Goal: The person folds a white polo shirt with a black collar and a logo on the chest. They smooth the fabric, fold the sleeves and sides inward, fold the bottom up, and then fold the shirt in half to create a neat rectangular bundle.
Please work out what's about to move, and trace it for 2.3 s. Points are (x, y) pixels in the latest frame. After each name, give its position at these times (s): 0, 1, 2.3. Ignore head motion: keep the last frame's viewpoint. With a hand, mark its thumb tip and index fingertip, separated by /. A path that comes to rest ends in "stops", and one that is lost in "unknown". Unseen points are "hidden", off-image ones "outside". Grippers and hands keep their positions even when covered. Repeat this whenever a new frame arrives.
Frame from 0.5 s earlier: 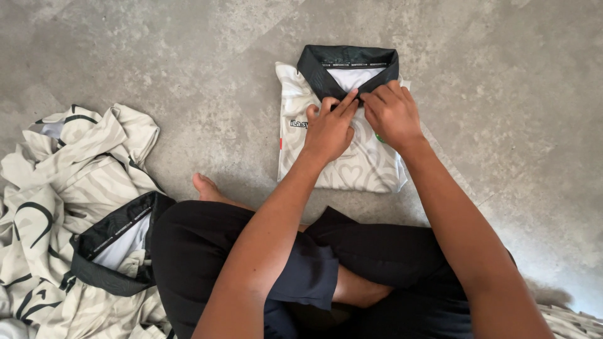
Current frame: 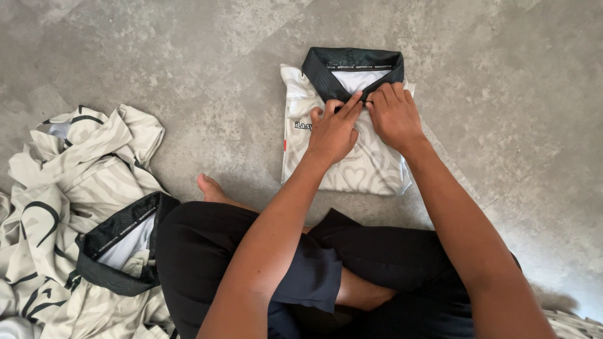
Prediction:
left hand: (349, 129)/(359, 106) (348, 129)/(368, 102) (363, 132)/(365, 110)
right hand: (366, 103)/(375, 101) (389, 101)/(390, 89) (418, 73)/(400, 53)

